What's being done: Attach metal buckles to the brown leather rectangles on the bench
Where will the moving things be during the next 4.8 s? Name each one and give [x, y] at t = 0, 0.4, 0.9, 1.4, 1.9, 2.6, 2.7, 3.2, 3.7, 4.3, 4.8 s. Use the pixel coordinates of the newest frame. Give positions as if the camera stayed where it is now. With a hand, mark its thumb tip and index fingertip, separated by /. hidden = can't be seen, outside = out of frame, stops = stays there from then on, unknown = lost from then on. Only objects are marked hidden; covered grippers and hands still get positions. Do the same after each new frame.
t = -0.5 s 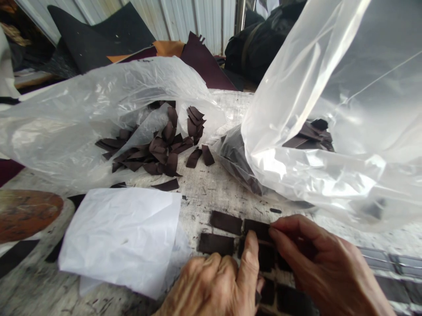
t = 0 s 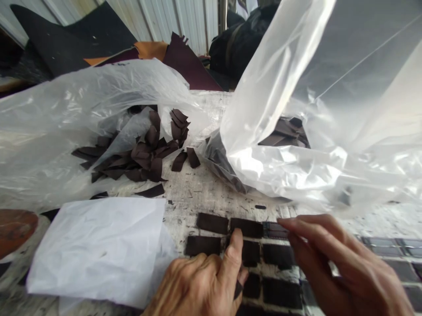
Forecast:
brown leather rectangle: hidden hidden hidden hidden hidden outside outside outside outside [314, 300] [302, 266]
small stack of brown leather pieces: [238, 288] [237, 286] [233, 283] [235, 280] [206, 275] outside outside outside outside outside outside
left hand: [236, 268]/[240, 235] [235, 265]/[242, 233] [232, 265]/[238, 233] [222, 276]/[239, 239] [223, 264]/[236, 235] outside/[303, 286] outside outside/[315, 304] outside/[294, 304] outside/[241, 300] outside
right hand: [298, 242]/[281, 227] [288, 255]/[259, 236] [291, 255]/[260, 234] [286, 257]/[250, 236] [281, 253]/[250, 234] outside outside outside outside outside [336, 282]/[327, 280]

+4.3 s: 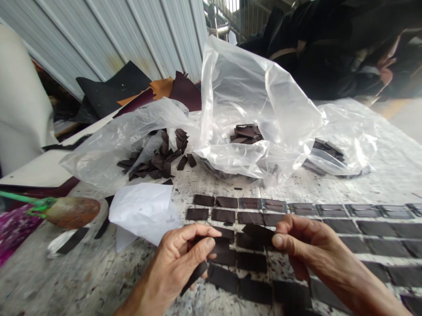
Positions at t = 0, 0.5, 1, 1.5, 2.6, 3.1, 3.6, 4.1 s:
brown leather rectangle: [259, 234] [260, 222] [260, 214] [267, 225] [251, 207] stops
small stack of brown leather pieces: [196, 270] [207, 248] [218, 239] [224, 235] hidden hidden hidden hidden
left hand: [216, 238]/[216, 238] [205, 238]/[211, 246] [235, 232]/[233, 244] [240, 240]/[238, 246] [237, 239]/[245, 212] [224, 236]/[243, 213] [220, 229]/[243, 207] [222, 230]/[243, 207]
right hand: [267, 236]/[279, 245] [272, 223]/[273, 227] [267, 212]/[270, 217] [271, 220]/[276, 231] [251, 204]/[253, 211] [253, 201]/[253, 204] [268, 195]/[263, 196] [276, 212]/[258, 205]

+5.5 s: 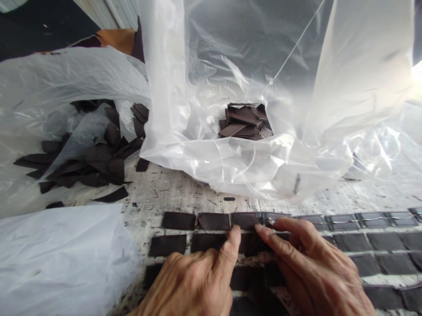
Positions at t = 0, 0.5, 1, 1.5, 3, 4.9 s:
left hand: [209, 272]/[238, 229] [209, 278]/[239, 232] [207, 286]/[238, 234] [224, 286]/[231, 234] [172, 265]/[202, 218] unknown
right hand: [294, 254]/[261, 230] [286, 255]/[258, 223] [301, 260]/[271, 232] [266, 256]/[246, 230] [258, 238]/[229, 231] [316, 307]/outside

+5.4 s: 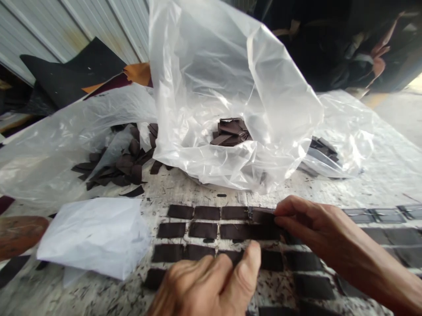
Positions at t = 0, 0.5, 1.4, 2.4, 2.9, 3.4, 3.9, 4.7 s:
left hand: [244, 271]/[260, 240] [239, 260]/[259, 224] [230, 255]/[254, 220] [231, 258]/[255, 220] [233, 264]/[260, 232] [219, 248]/[239, 215] stops
right hand: [278, 218]/[280, 229] [275, 211]/[277, 224] [283, 205]/[278, 208] [290, 232]/[266, 216] [286, 227]/[257, 218] [287, 229]/[258, 223] [272, 227]/[245, 214] [300, 226]/[275, 211]

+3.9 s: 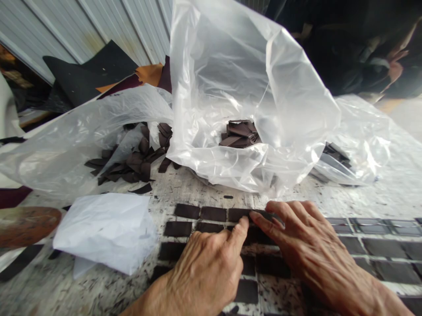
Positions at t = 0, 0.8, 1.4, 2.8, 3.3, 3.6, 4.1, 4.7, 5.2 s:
small stack of brown leather pieces: hidden hidden hidden hidden hidden hidden hidden [234, 240] [229, 288]
left hand: [225, 250]/[246, 219] [226, 248]/[246, 218] [225, 246]/[246, 219] [232, 240]/[254, 214] [232, 237]/[255, 218] [231, 234]/[254, 213] [236, 235]/[262, 227] [239, 236]/[254, 209] [240, 286]/[253, 240]
right hand: [280, 231]/[252, 216] [311, 232]/[285, 215] [284, 231]/[258, 224] [277, 235]/[253, 220] [322, 234]/[293, 221] [315, 229]/[290, 223] [316, 228]/[294, 223] [338, 234]/[309, 222] [350, 241]/[313, 224]

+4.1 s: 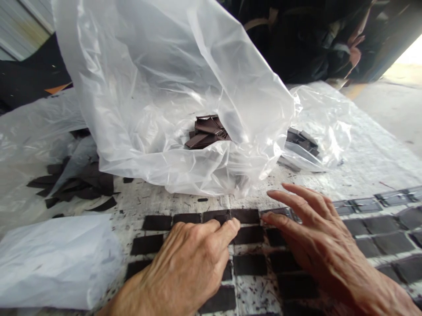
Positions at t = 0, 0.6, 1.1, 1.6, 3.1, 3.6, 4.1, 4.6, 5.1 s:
brown leather rectangle: hidden hidden hidden hidden hidden hidden hidden outside [308, 271]
small stack of brown leather pieces: hidden [204, 252] [195, 311] outside hidden hidden hidden outside [239, 307]
left hand: [211, 243]/[239, 228] [209, 246]/[226, 213] [209, 304]/[222, 250] outside/[217, 299] unknown
right hand: [289, 223]/[268, 221] [308, 226]/[283, 217] [320, 230]/[287, 217] [302, 234]/[267, 224] unknown

